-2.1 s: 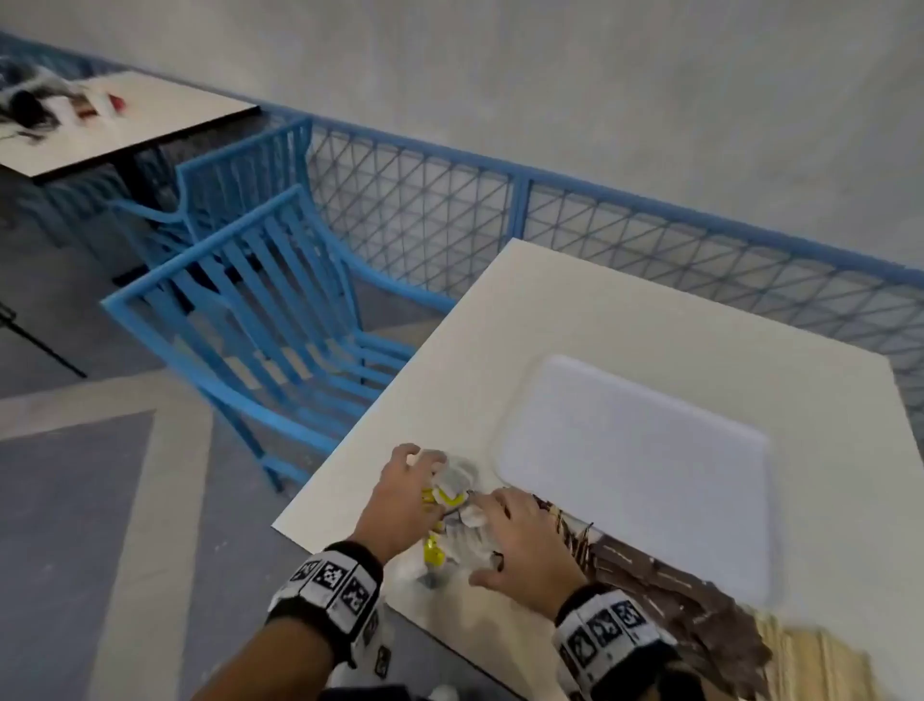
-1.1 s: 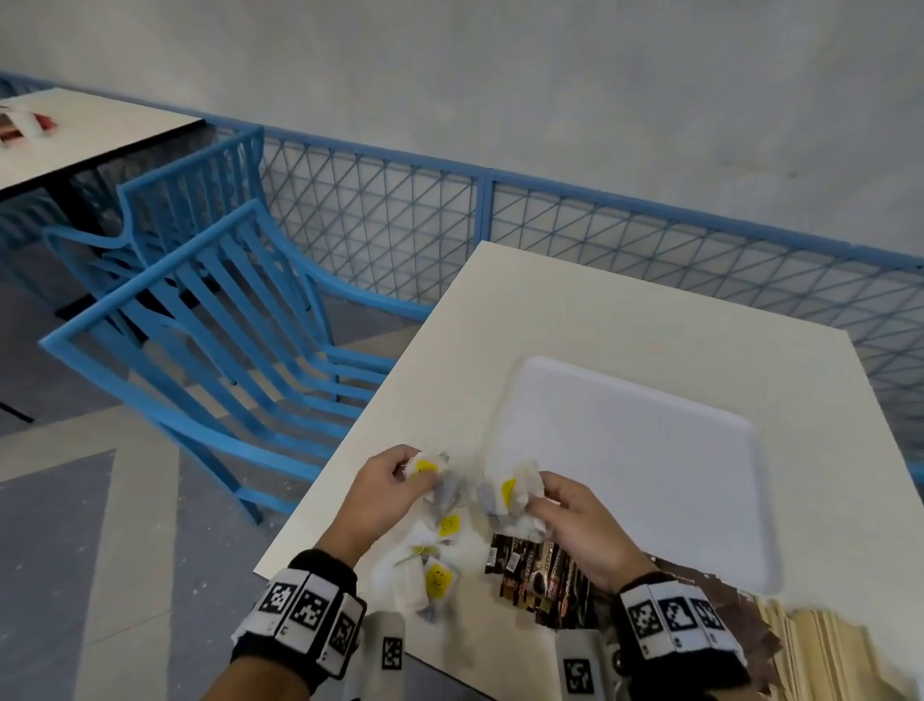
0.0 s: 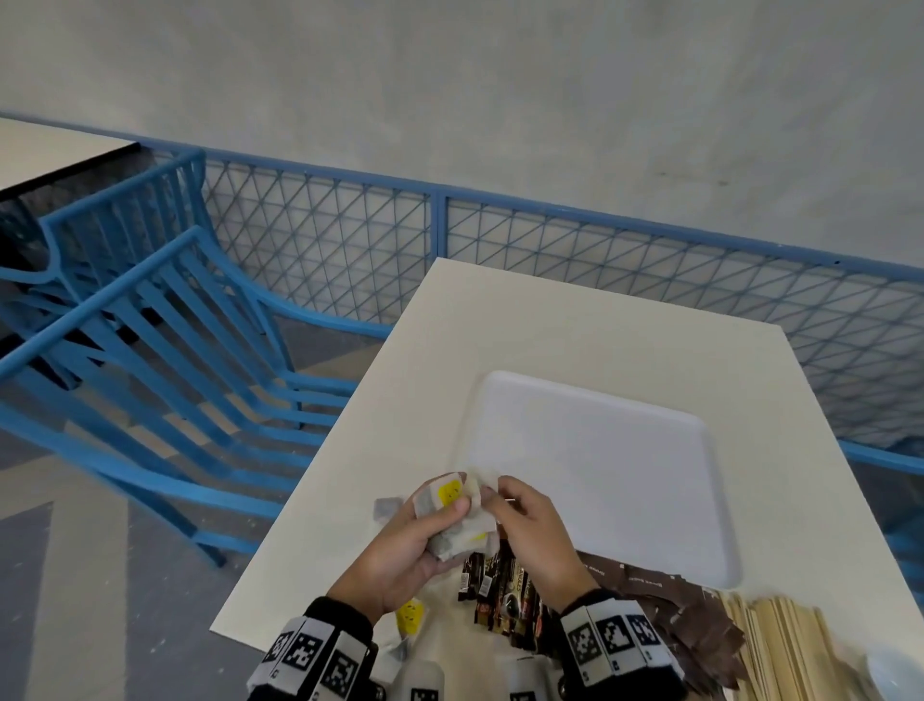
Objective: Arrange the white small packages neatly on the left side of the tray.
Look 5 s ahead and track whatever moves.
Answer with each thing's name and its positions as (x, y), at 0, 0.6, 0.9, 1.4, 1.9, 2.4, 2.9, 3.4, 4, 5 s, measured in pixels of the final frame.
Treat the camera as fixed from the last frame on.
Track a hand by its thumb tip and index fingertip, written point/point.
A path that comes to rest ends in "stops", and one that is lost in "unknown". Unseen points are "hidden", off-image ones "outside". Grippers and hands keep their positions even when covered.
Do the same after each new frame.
bunch of white tea bags: (455, 515) (485, 509) (494, 499) (436, 444) (409, 440) (416, 432) (436, 422) (439, 424) (437, 430) (436, 436)
white tea bag: hidden (581, 461) (592, 447) (540, 397) (501, 375) (502, 367) (497, 347) stops
white tea bag: hidden hidden hidden hidden hidden hidden hidden (476, 399) (519, 389) (523, 374)
left hand: (468, 502)/(474, 482) (503, 505)/(502, 478) (507, 492)/(502, 466) (455, 427)/(442, 417) (419, 427)/(414, 414) (428, 415)/(419, 408) (447, 408)/(444, 395) (451, 413)/(450, 397) (445, 420)/(444, 401) (443, 428)/(442, 410)
right hand: (480, 488)/(472, 504) (573, 463)/(569, 457) (577, 465)/(571, 457) (526, 417)/(545, 408) (502, 387)/(525, 371) (503, 381)/(525, 368) (458, 407)/(459, 413) (476, 394)/(478, 392) (511, 389)/(522, 384) (522, 385)/(548, 372)

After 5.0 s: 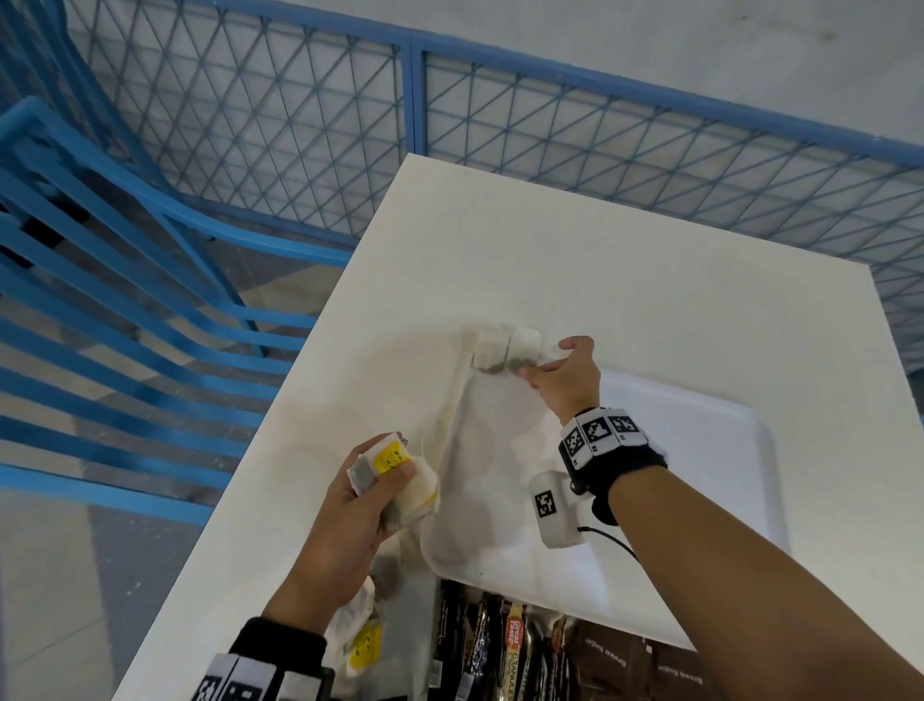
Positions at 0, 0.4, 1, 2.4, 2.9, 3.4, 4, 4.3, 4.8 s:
bunch of white tea bags: (396, 477) (402, 472) (424, 479) (409, 481) (400, 480) (409, 474) stops
white tea bag with yellow tag: hidden hidden (432, 448) (486, 395) (486, 362) stops
white tea bag: hidden hidden hidden hidden hidden hidden (438, 480) (466, 460) (518, 430)
left hand: (406, 464)/(405, 433) (413, 454)/(412, 427) (458, 494)/(440, 439) (433, 477)/(418, 438) (424, 479)/(412, 439) (444, 480)/(419, 429) (424, 451)/(425, 423) stops
right hand: (522, 366)/(559, 346) (508, 370)/(517, 359) (440, 441)/(445, 441) (485, 415)/(507, 377) (485, 377)/(518, 343) (488, 389)/(508, 359) (447, 471)/(442, 466) (477, 440)/(469, 445) (508, 435)/(511, 405)

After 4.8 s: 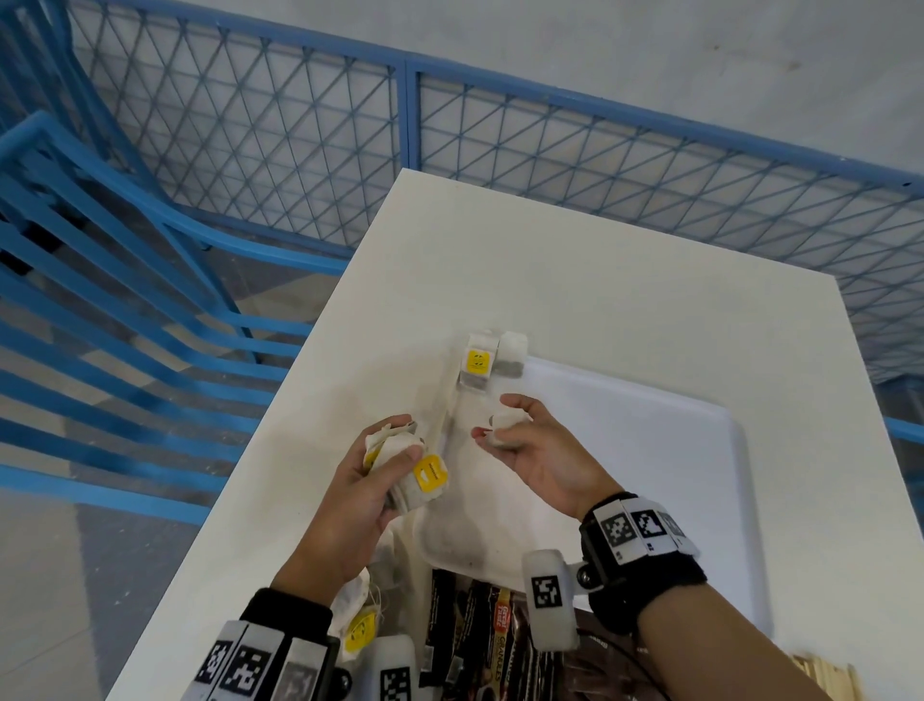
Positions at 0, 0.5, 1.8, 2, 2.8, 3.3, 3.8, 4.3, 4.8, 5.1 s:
bunch of white tea bags: (407, 465) (403, 464) (396, 452) (403, 456) (390, 461) (391, 461) (395, 454) (398, 461) (391, 452) (384, 449)
white tea bag: (505, 423) (507, 377) (504, 366) stops
white tea bag with yellow tag: (424, 476) (422, 475) (439, 451) (468, 432) (471, 384) stops
white tea bag: hidden hidden hidden hidden hidden hidden (424, 468) (451, 471) (437, 469) (433, 461)
left hand: (417, 445)/(413, 417) (414, 446)/(412, 420) (417, 431)/(412, 407) (415, 435)/(410, 414) (404, 445)/(398, 421) (407, 441)/(404, 419) (411, 431)/(407, 406) (417, 445)/(413, 416) (431, 458)/(410, 417) (420, 453)/(399, 414)
right hand: (496, 430)/(499, 402) (509, 397)/(512, 386) (433, 461)/(448, 460) (460, 433)/(466, 435) (477, 391)/(488, 371) (474, 378)/(492, 357) (426, 451)/(423, 457) (436, 474)/(455, 428) (437, 476)/(443, 452) (442, 481)/(444, 467)

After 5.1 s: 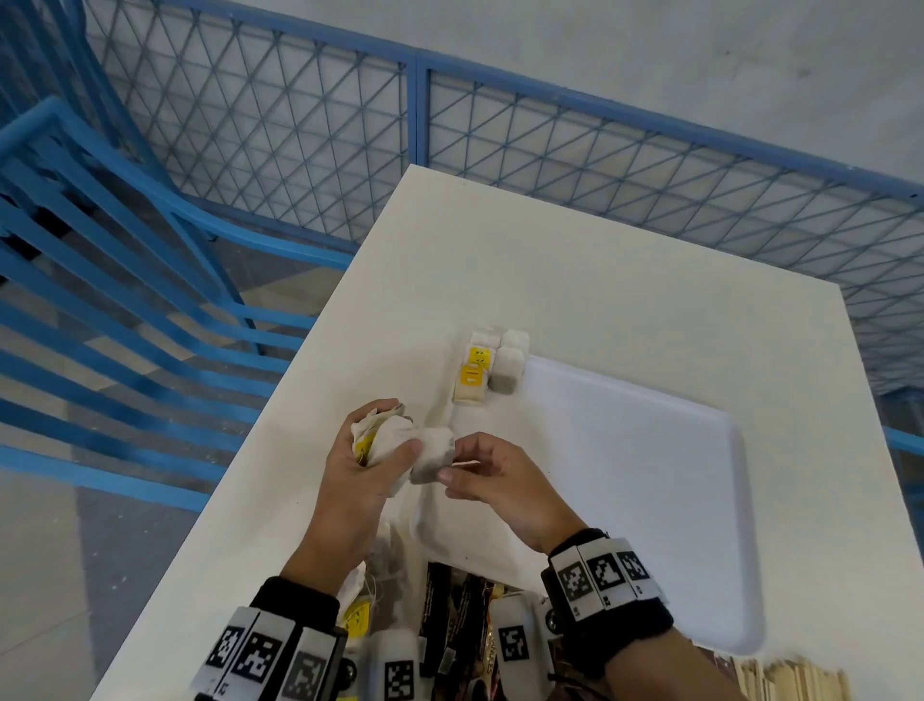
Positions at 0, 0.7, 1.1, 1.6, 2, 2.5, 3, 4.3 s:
bunch of white tea bags: (384, 441) (372, 447) (379, 446) (392, 450) (399, 455) (378, 449) (378, 453) (372, 441)
white tea bag: (432, 454) (503, 384) stops
white tea bag: hidden hidden hidden hidden hidden (421, 449) (452, 426) (465, 394)
left hand: (419, 446)/(399, 406) (408, 445)/(383, 410) (410, 442)/(390, 408) (418, 437)/(408, 404) (418, 433)/(415, 412) (405, 443)/(401, 412) (393, 437)/(386, 413) (394, 429)/(385, 404)
right hand: (440, 474)/(443, 461) (511, 394)/(521, 383) (505, 389)/(522, 379) (430, 438)/(432, 435) (410, 469)/(420, 463) (431, 453)/(420, 451) (459, 438)/(466, 439) (416, 434)/(415, 459)

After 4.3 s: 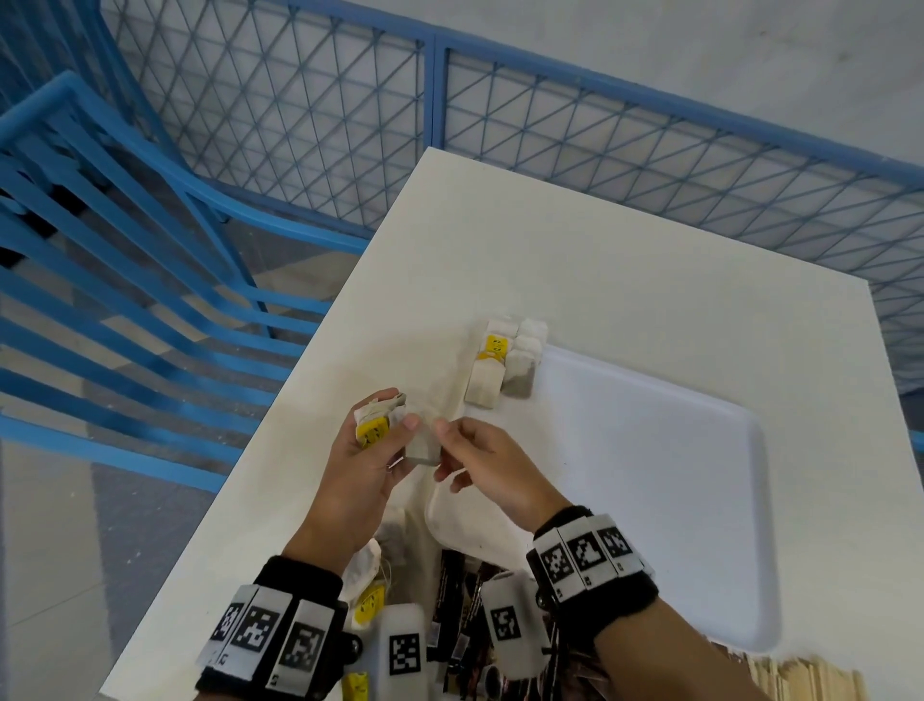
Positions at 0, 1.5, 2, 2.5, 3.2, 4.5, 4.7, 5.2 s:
bunch of white tea bags: (390, 428) (399, 432) (413, 435) (419, 443) (409, 449) (405, 448) (415, 450) (427, 461)
white tea bag: (423, 441) (516, 385) (524, 391) stops
white tea bag with yellow tag: hidden hidden (408, 437) (447, 444) (466, 468) (479, 392) (482, 401) (482, 401)
white tea bag with yellow tag: hidden hidden hidden hidden (412, 447) (399, 442) (408, 444) (469, 455)
left hand: (412, 416)/(404, 390) (410, 425)/(415, 400) (436, 436)/(429, 402) (454, 465)/(441, 407) (425, 439)/(426, 420) (408, 437)/(421, 417) (417, 433)/(434, 418) (445, 468)/(460, 445)
right hand: (434, 422)/(432, 447) (517, 398)/(547, 380) (456, 424)/(464, 429) (464, 457)/(476, 455) (476, 464)/(471, 458) (467, 400)/(475, 400) (450, 431)/(448, 432) (477, 458)/(464, 443)

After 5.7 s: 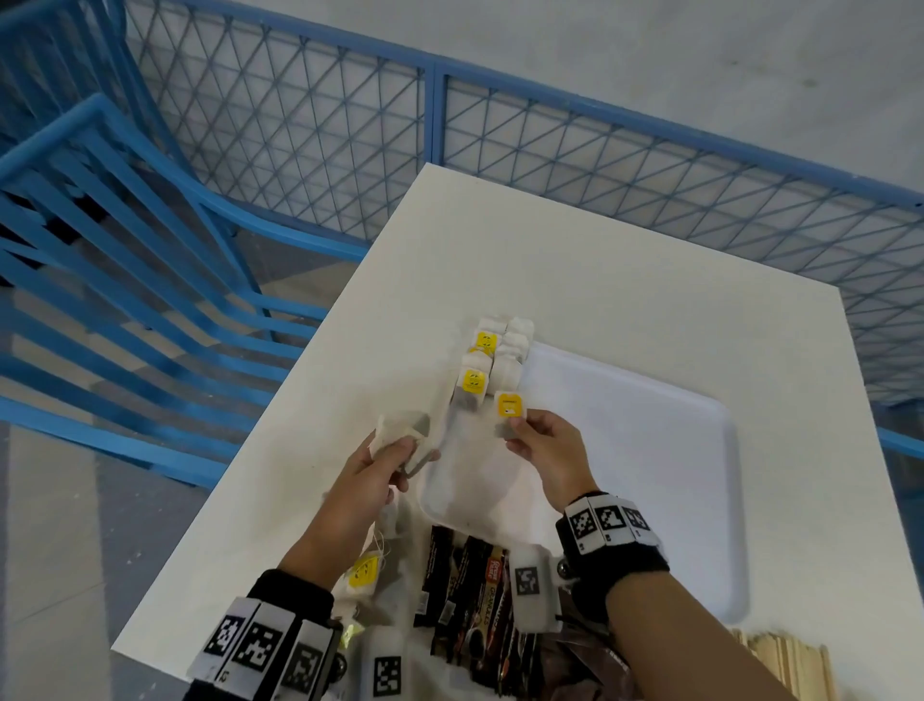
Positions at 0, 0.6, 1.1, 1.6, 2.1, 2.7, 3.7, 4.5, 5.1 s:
bunch of white tea bags: (403, 439) (375, 443) (396, 442) (404, 436) (403, 441) (382, 442) (396, 437) (404, 449) (410, 445)
white tea bag with yellow tag: (508, 411) (497, 390) stops
white tea bag: hidden hidden hidden hidden (435, 438) (464, 403) stops
white tea bag: hidden hidden hidden hidden hidden hidden (408, 433) (496, 412) (492, 410)
left hand: (407, 438)/(425, 431) (378, 445)/(397, 449) (398, 432)/(417, 426) (424, 433)/(433, 427) (418, 460)/(428, 440) (410, 456)/(406, 443) (410, 444)/(416, 430) (410, 446)/(421, 446) (422, 443)/(416, 447)
right hand: (511, 417)/(509, 417) (499, 397)/(511, 398) (504, 398)/(522, 390) (427, 446)/(436, 442) (453, 454)/(454, 444) (471, 416)/(486, 413) (427, 448)/(427, 446) (506, 424)/(520, 417) (503, 407)/(519, 404)

